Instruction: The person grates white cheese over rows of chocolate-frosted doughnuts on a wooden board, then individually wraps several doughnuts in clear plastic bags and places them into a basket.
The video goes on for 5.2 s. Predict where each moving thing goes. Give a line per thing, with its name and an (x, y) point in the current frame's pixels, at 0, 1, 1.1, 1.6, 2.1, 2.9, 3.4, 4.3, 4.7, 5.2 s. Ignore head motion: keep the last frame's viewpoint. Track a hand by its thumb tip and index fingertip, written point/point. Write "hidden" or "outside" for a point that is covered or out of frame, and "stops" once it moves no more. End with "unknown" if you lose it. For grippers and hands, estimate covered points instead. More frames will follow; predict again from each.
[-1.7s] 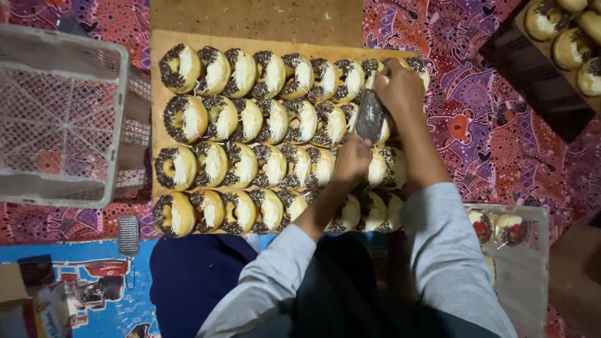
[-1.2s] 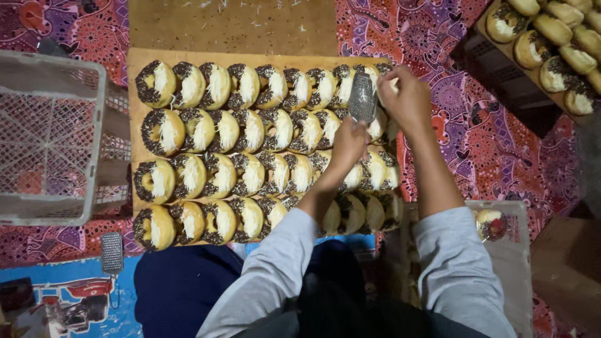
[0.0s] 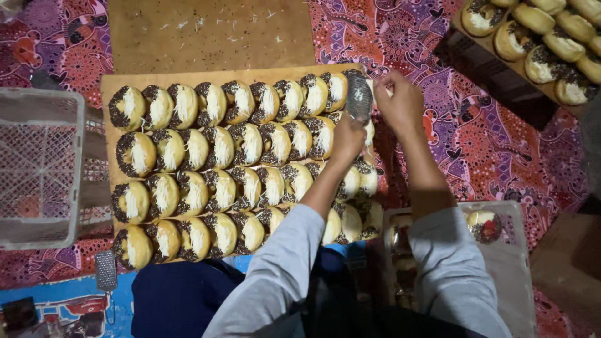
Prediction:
metal hand grater: (359, 100) (351, 132) (330, 126) (28, 158) outside outside outside (42, 328) stops
piece of white cheese: (381, 90) (381, 109) (380, 116) (440, 85) (338, 172) (127, 324) outside stops
stack of clear plastic bags: hidden hidden hidden hidden (209, 276) (209, 276) (209, 276) (205, 286) (197, 280) (197, 280)
clear plastic bag with red logo: hidden hidden hidden hidden hidden hidden hidden hidden (215, 284) (177, 331)
left hand: (363, 122)/(362, 118) (341, 157)/(349, 162) (322, 161)/(330, 157) (101, 210)/(99, 199) outside outside outside (186, 280)/(186, 275) (196, 271)/(196, 268) (155, 328)/(133, 316)
right hand: (378, 83)/(382, 84) (389, 100)/(389, 106) (390, 107)/(391, 110) (459, 85)/(453, 85) (355, 189)/(326, 188) outside (190, 312)/(192, 299) (238, 308)/(242, 301) (228, 301)/(234, 294) (179, 321)/(177, 315)

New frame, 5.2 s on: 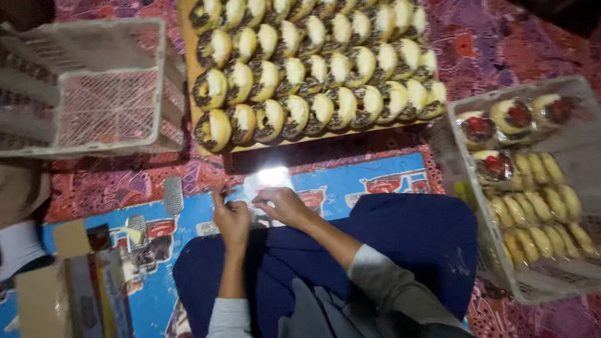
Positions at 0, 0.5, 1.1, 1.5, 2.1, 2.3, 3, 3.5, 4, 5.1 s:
chocolate and cheese doughnut: (213, 130) (213, 130) (200, 135) (186, 185) (184, 254) (184, 308) (169, 302) (186, 298) (224, 248) (319, 179)
clear plastic bag with red logo: (258, 208) (211, 180) (138, 202) (158, 190) (168, 260) (165, 313) (154, 304) (178, 304) (220, 249) (319, 179)
left hand: (240, 199)/(224, 182) (216, 203)/(195, 190) (135, 193)/(150, 180) (158, 189)/(168, 160) (192, 269)/(188, 262) (177, 291)/(183, 283) (183, 298)/(179, 289) (173, 288)/(178, 285) (216, 263)/(217, 265) (213, 183)/(196, 183)
right hand: (259, 201)/(257, 197) (234, 203)/(227, 176) (208, 152)/(209, 115) (196, 209)/(200, 168) (208, 256)/(202, 240) (184, 294)/(192, 284) (228, 272)/(215, 250) (200, 259)/(199, 263) (251, 230)/(255, 215) (284, 178)/(290, 174)

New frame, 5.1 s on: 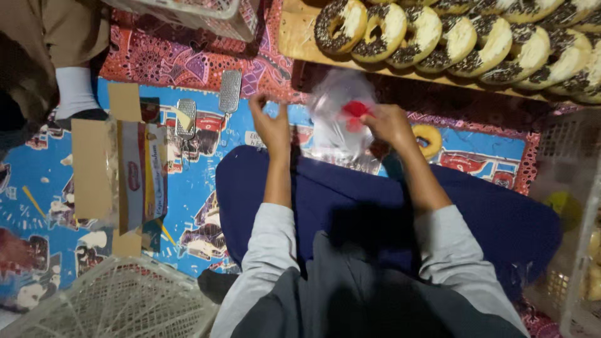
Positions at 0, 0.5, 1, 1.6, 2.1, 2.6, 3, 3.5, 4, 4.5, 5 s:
chocolate and cheese doughnut: (341, 26) (341, 26) (341, 26) (341, 26) (341, 26) (341, 26) (341, 26) (341, 26) (322, 13) (292, 95) (264, 144)
stack of clear plastic bags: (342, 117) (346, 128) (324, 107) (326, 123) (318, 125) stops
clear plastic bag with red logo: hidden hidden hidden hidden hidden (313, 131) (298, 130) (319, 114) (252, 79) (266, 86) (249, 149)
left hand: (284, 101)/(266, 96) (324, 142)/(315, 137) (294, 97)/(291, 87) (320, 100)/(321, 100) (302, 115)/(294, 96) (290, 116)/(293, 115) (286, 114)/(286, 116) (325, 134)/(324, 118) (240, 72)/(247, 60) (242, 81)/(254, 48) (298, 164)/(282, 145)
right hand: (360, 118)/(367, 116) (371, 138)/(365, 126) (341, 117)/(352, 122) (336, 135)/(355, 113) (323, 122)/(326, 119) (329, 109)/(339, 122) (311, 115)/(314, 102) (312, 128)/(312, 103) (326, 52)/outside (299, 126)/(316, 80) (291, 150)/(291, 114)

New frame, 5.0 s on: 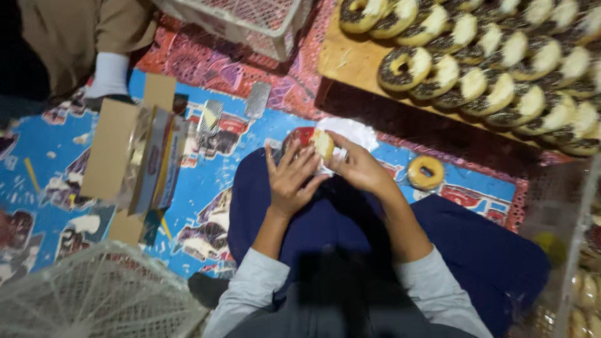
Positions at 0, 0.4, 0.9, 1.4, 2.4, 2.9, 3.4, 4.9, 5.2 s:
chocolate and cheese doughnut: (308, 146) (270, 214) (272, 210) (274, 206) (372, 173) (431, 166) stops
chocolate and cheese doughnut: (405, 69) (405, 69) (405, 69) (405, 69) (405, 69) (405, 69) (405, 69) (406, 64) (400, 99)
clear plastic bag with red logo: (305, 145) (268, 209) (258, 209) (274, 203) (372, 173) (431, 166) stops
clear plastic bag with red logo: hidden hidden hidden hidden hidden hidden (347, 149) (336, 99) (319, 92)
left hand: (329, 173)/(320, 152) (248, 205)/(255, 203) (256, 202)/(258, 193) (237, 197)/(232, 184) (347, 159)/(341, 155) (344, 149)/(345, 146) (342, 132)/(336, 118) (317, 84)/(319, 77) (290, 85)/(306, 77)
right hand: (323, 160)/(326, 130) (274, 208)/(295, 193) (265, 205)/(251, 189) (292, 203)/(287, 188) (382, 157)/(387, 150) (388, 145)/(408, 130) (359, 138)/(360, 134) (402, 99)/(433, 47) (391, 131)/(419, 89)

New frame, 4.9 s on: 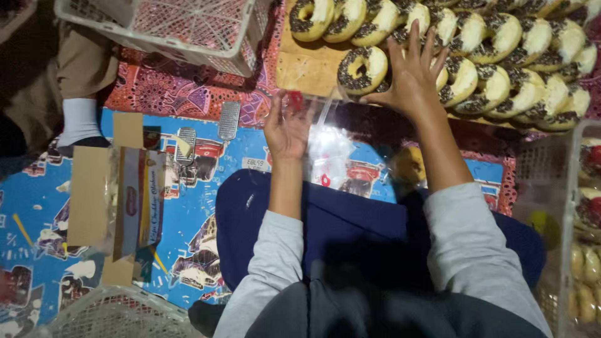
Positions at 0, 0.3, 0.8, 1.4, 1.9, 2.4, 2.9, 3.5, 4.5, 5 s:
chocolate and cheese doughnut: (362, 70) (359, 114) (338, 153) (331, 137) (326, 123) (279, 178) (253, 248) (264, 231) (280, 206) (415, 157)
clear plastic bag with red logo: (300, 115) (282, 112) (289, 117) (304, 116) (319, 119) (278, 177) (252, 240) (263, 225) (279, 207) (415, 156)
left hand: (278, 103)/(279, 96) (250, 110)/(265, 99) (255, 115)/(262, 103) (266, 120)/(269, 108) (330, 152)/(315, 124) (302, 209)/(291, 193) (235, 226)/(239, 217) (222, 245)/(209, 222) (268, 219)/(268, 229) (398, 148)/(381, 145)
right hand: (367, 104)/(389, 47) (357, 143)/(378, 97) (341, 180)/(362, 141) (331, 161)/(355, 128) (327, 149)/(352, 115) (297, 189)/(292, 166) (243, 241)/(233, 230) (271, 229)/(264, 211) (321, 182)/(332, 164) (429, 151)/(435, 158)

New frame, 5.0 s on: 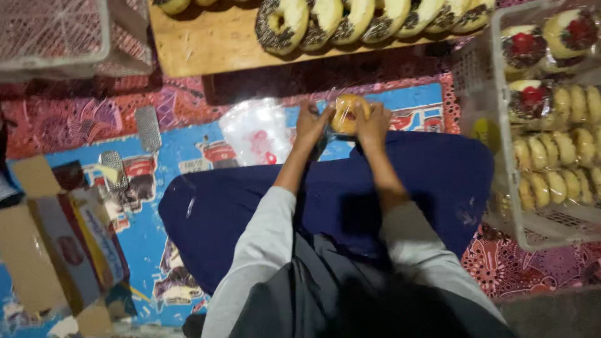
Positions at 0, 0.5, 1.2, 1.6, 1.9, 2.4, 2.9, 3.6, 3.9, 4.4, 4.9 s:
chocolate and cheese doughnut: (346, 125) (385, 101) hidden hidden hidden hidden hidden hidden hidden hidden hidden
chocolate and cheese doughnut: (351, 113) (385, 120) (587, 81) (587, 81) (587, 81) (587, 81) (587, 81) (587, 81) (587, 81) (587, 81) hidden
clear plastic bag with red logo: (346, 125) (386, 101) hidden hidden hidden hidden hidden hidden hidden hidden hidden
clear plastic bag with red logo: (350, 112) (385, 120) (587, 81) (587, 81) (587, 81) (587, 81) (587, 81) (587, 81) (587, 81) (587, 81) hidden
clear plastic bag with red logo: hidden hidden hidden hidden hidden (277, 127) (280, 125) (281, 110) (270, 87) (257, 82) (215, 88)
left hand: (333, 108)/(316, 109) (385, 125)/(372, 100) (250, 136)/(244, 129) (251, 119)/(243, 111) (270, 121)/(263, 114) (268, 112)/(261, 110) (270, 111)/(269, 108) (255, 96)/(254, 89) (288, 110)/(288, 106) (240, 104)/(236, 63) (180, 82)/(199, 69)
right hand: (363, 103)/(373, 107) (416, 105)/(391, 112) (531, 128)/(536, 129) (440, 156)/(437, 137) (303, 124)/(300, 112) (290, 113)/(282, 107) (286, 115)/(284, 108) (289, 105)/(287, 76) (295, 107)/(285, 80) (259, 117)/(248, 82) (287, 56)/outside

